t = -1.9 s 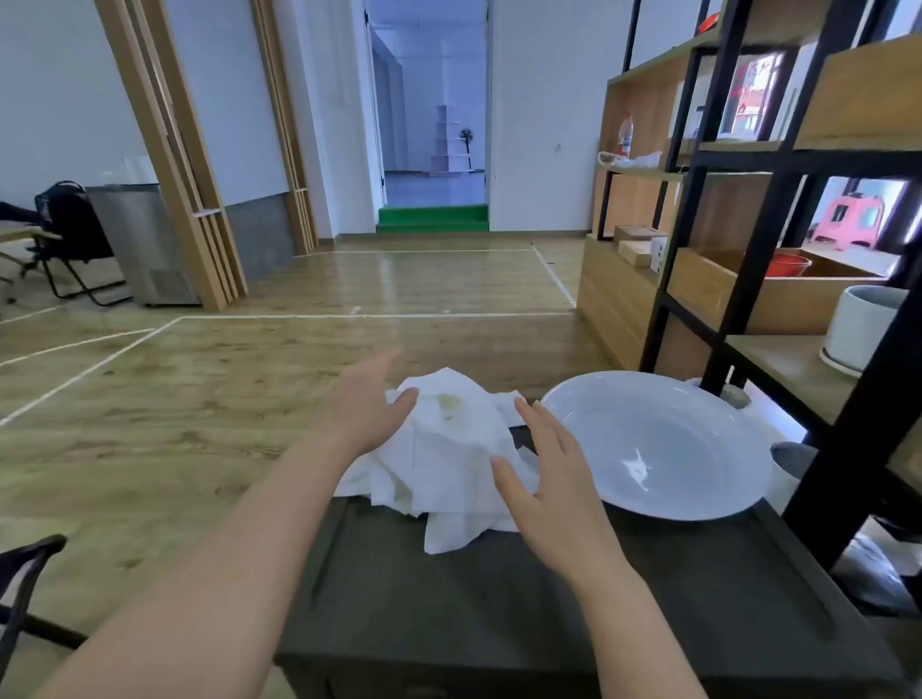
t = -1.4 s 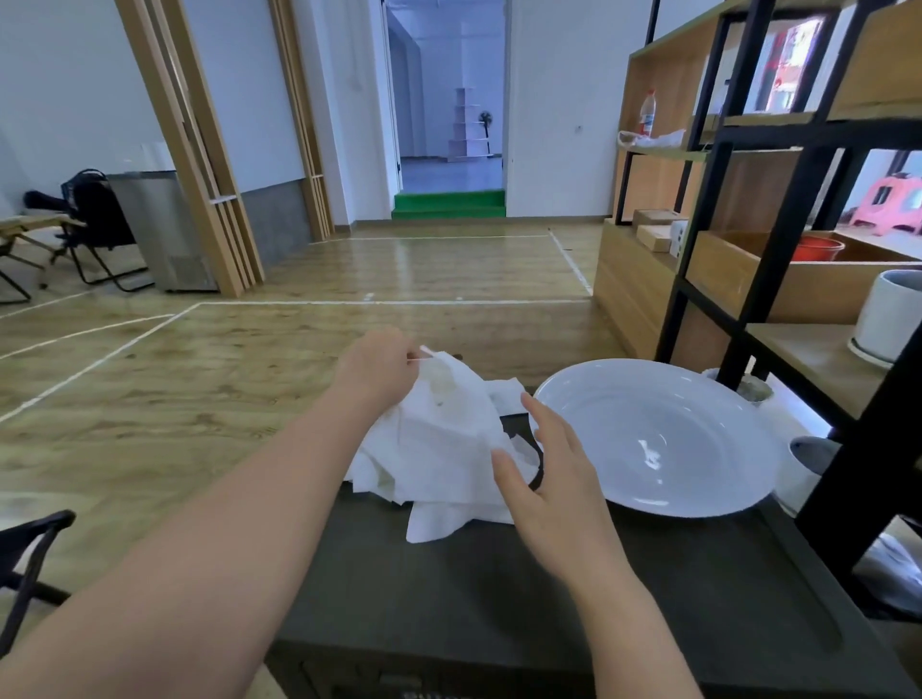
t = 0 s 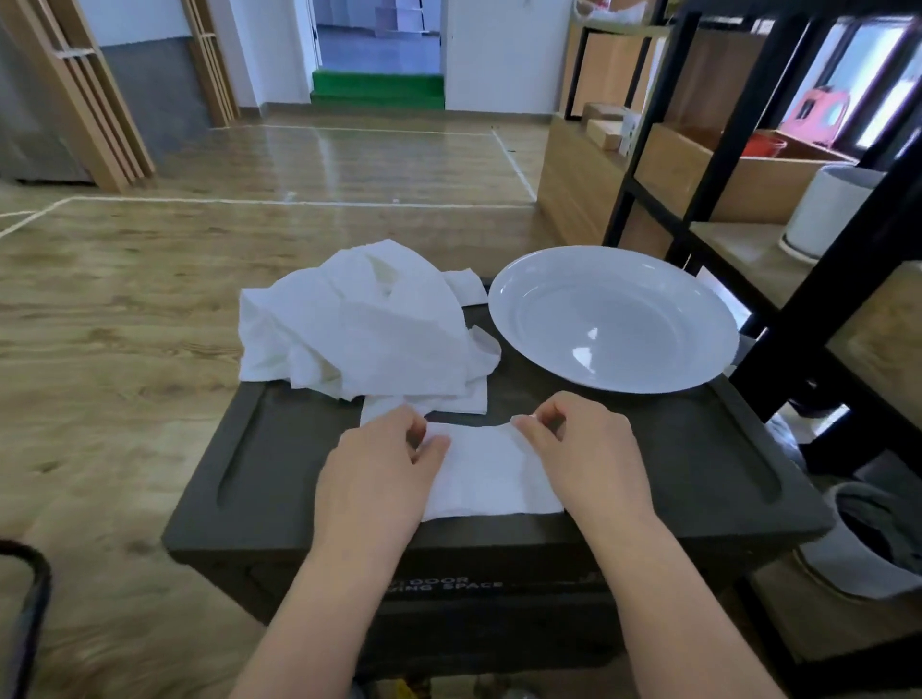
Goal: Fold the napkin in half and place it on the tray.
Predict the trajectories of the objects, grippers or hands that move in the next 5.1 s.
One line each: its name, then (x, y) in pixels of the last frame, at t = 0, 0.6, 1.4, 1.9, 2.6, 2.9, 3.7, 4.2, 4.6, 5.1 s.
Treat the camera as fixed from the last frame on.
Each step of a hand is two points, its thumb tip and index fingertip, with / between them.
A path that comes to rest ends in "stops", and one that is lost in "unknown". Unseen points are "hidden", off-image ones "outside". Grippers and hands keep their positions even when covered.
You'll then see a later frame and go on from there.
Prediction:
white paper napkin: (403, 350) (403, 350) (409, 357) (413, 391) (445, 407) (451, 420) (483, 443) (481, 472) stops
left hand: (437, 424)/(421, 440) (476, 475)/(478, 431) (373, 338)/(363, 297) (372, 347)/(378, 317) (411, 381)/(412, 352) (412, 380)/(413, 370) (426, 404)/(435, 426) (426, 428)/(410, 428) (455, 423)/(456, 412) (378, 312)/(379, 273)
right hand: (518, 406)/(537, 424) (478, 448)/(477, 431) (483, 444)/(481, 409) (465, 373)/(475, 336) (486, 387)/(486, 349) (500, 383)/(499, 368) (528, 398)/(562, 441) (526, 424)/(546, 431) (481, 428)/(480, 411) (479, 407)/(477, 394)

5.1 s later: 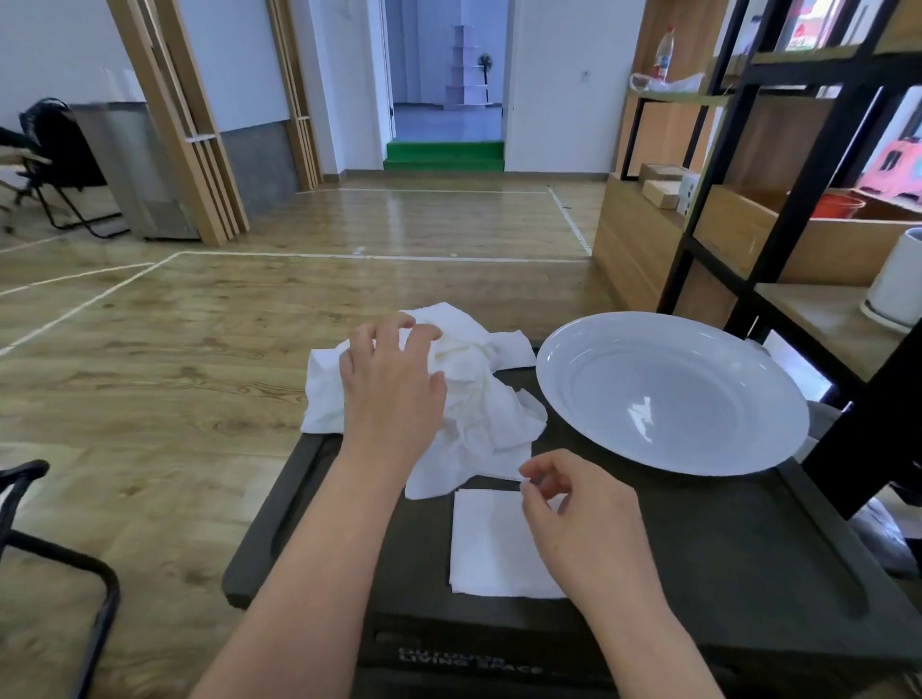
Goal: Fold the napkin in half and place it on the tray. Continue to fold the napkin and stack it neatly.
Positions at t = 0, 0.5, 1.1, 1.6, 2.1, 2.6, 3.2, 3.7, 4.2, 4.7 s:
white paper napkin: hidden (542, 434) (515, 501) (521, 551) (522, 566) (516, 567) (495, 560) stops
white paper napkin: (386, 389) (386, 389) (386, 389) (386, 389) (386, 389) (386, 389) (386, 389) (385, 378) (516, 472) (511, 515)
left hand: (428, 376)/(431, 341) (495, 390)/(518, 394) (458, 446)/(477, 452) (475, 482)/(461, 503) (477, 493)/(449, 465) (532, 580)/(520, 509) (379, 435)/(390, 415) (402, 425)/(412, 414) (491, 447)/(476, 416) (457, 476)/(459, 508)
right hand: (519, 477)/(518, 464) (508, 454)/(537, 381) (552, 451)/(572, 509) (566, 489)/(588, 533) (564, 504)/(581, 499) (525, 526)/(524, 495) (529, 502)/(521, 476) (518, 485)/(515, 447) (559, 441)/(546, 440) (557, 492)/(585, 528)

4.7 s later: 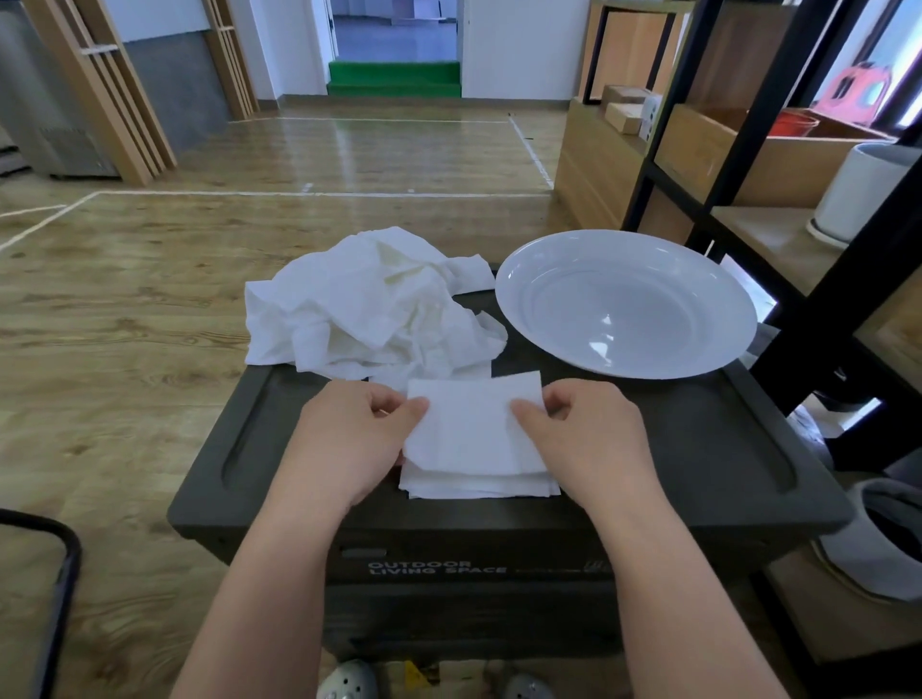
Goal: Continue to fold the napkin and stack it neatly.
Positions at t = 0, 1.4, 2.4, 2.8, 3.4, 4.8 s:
white paper napkin: (474, 425) (453, 449) hidden hidden hidden hidden
white paper napkin: hidden (404, 319) (469, 441) (477, 452) stops
left hand: (419, 394)/(421, 424) (431, 381)/(439, 379) (421, 397)/(411, 418) (376, 393)/(363, 443) (376, 369)/(354, 395) (369, 314)/(398, 305)
right hand: (520, 402)/(548, 435) (456, 409)/(466, 329) (516, 401)/(539, 421) (549, 391)/(566, 402) (528, 397)/(541, 389) (474, 364)/(458, 351)

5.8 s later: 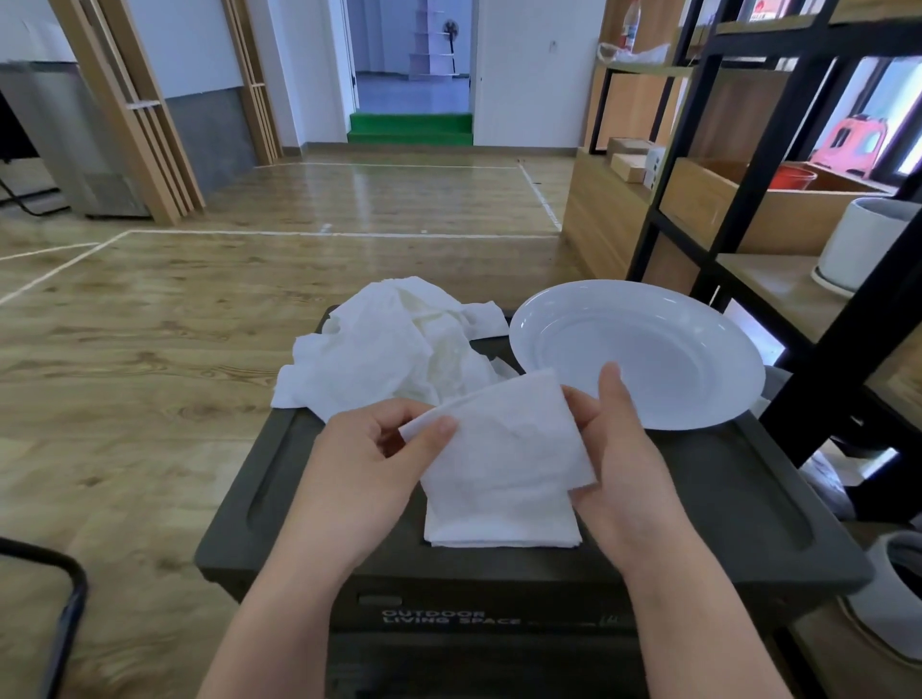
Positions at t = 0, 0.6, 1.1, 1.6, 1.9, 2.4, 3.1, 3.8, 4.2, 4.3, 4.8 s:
white paper napkin: (501, 440) (489, 484) (491, 499) (456, 498) (456, 498) (456, 498) (456, 498) hidden hidden hidden hidden
white paper napkin: (367, 360) (367, 360) (367, 360) (367, 360) (367, 360) (365, 353) (451, 425) (494, 490) (495, 497) (497, 498) (484, 496)
left hand: (450, 416)/(461, 423) (447, 420)/(449, 446) (446, 451)/(426, 450) (469, 450)/(466, 431) (420, 406)/(419, 390) (366, 382)/(361, 367) (425, 380)/(441, 368) (440, 442)/(435, 472) (444, 455)/(427, 482) (442, 457)/(423, 482) (441, 446)/(424, 469)
right hand: (579, 368)/(511, 392) (534, 430)/(563, 472) (536, 441)/(544, 462) (514, 442)/(517, 420) (499, 460)/(482, 454) (495, 444)/(490, 434) (475, 459)/(461, 456) (529, 442)/(545, 463) (545, 450)/(552, 449) (546, 455)/(560, 450) (538, 458)/(563, 448)

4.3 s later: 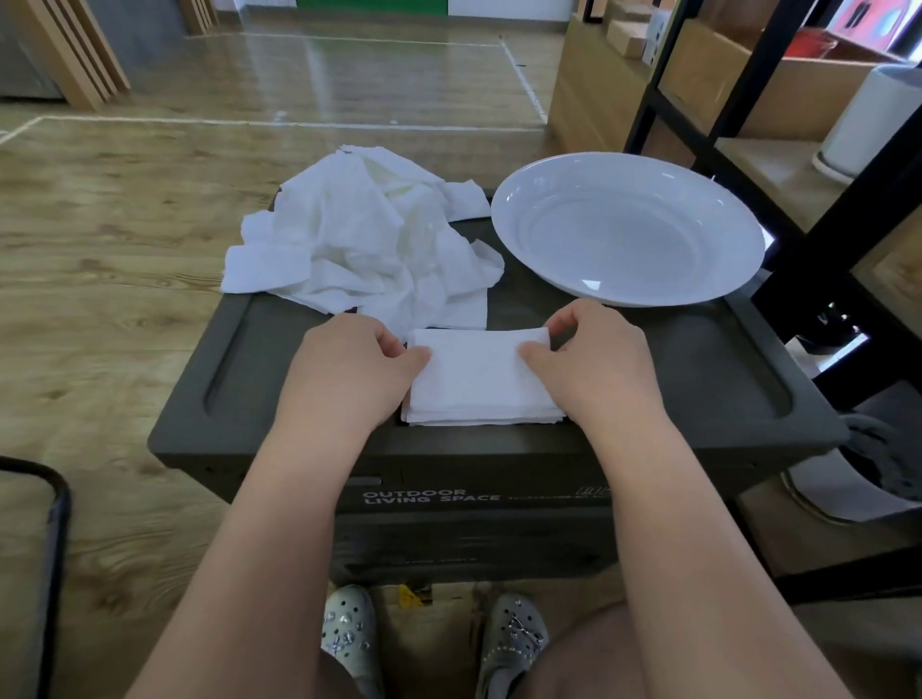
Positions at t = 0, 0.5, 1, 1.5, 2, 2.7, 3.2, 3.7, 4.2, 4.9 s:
white paper napkin: (478, 375) (465, 371) (456, 397) (480, 404) (480, 404) (480, 404) (480, 404) hidden hidden hidden
white paper napkin: hidden hidden hidden hidden (368, 209) (457, 222) (461, 293) (480, 356) (492, 378) (480, 383)
left hand: (419, 339)/(399, 366) (417, 327)/(399, 351) (397, 340)/(393, 345) (371, 295)/(362, 299) (364, 227)/(357, 227) (412, 142)/(448, 148) (455, 255)/(462, 267) (404, 325)/(447, 306) (436, 286)/(446, 304) (443, 324)/(443, 338)
right hand: (531, 336)/(545, 330) (522, 339)/(549, 327) (527, 354)/(548, 323) (538, 335)/(556, 323) (548, 328)/(561, 316) (472, 246)/(502, 174) (530, 235)/(516, 234) (558, 280)/(555, 264) (583, 333)/(561, 322) (538, 336)/(521, 346)

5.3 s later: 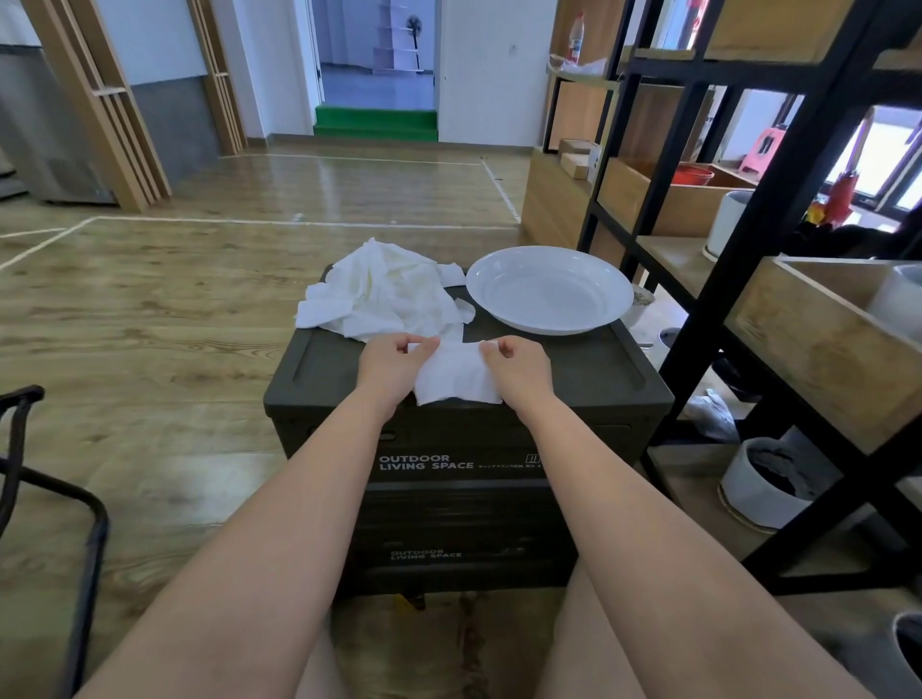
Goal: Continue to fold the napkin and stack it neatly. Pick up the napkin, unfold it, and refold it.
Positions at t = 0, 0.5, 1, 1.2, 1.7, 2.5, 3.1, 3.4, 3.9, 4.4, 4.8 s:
white paper napkin: (457, 372) (449, 386) (448, 404) (443, 411) (442, 418) (429, 390) (429, 390) (429, 390) (429, 390) (429, 390) hidden
white paper napkin: hidden hidden hidden hidden (300, 335) (300, 335) (300, 335) (303, 337) (383, 313) (440, 381) (442, 407)
left hand: (433, 336)/(430, 344) (423, 352)/(425, 357) (414, 360)/(406, 377) (411, 366)/(402, 382) (411, 379)/(398, 396) (400, 371)/(388, 381) (324, 328)/(281, 299) (302, 346)/(303, 343) (345, 288)/(363, 299) (402, 352)/(385, 387) (407, 378)/(396, 393)
right hand: (486, 342)/(480, 352) (482, 347)/(479, 357) (486, 363)/(488, 380) (485, 373)/(489, 392) (490, 385)/(489, 397) (488, 371)/(492, 368) (450, 395)/(446, 391) (453, 397)/(448, 393) (419, 350)/(429, 307) (473, 363)/(483, 401) (474, 386)/(490, 408)

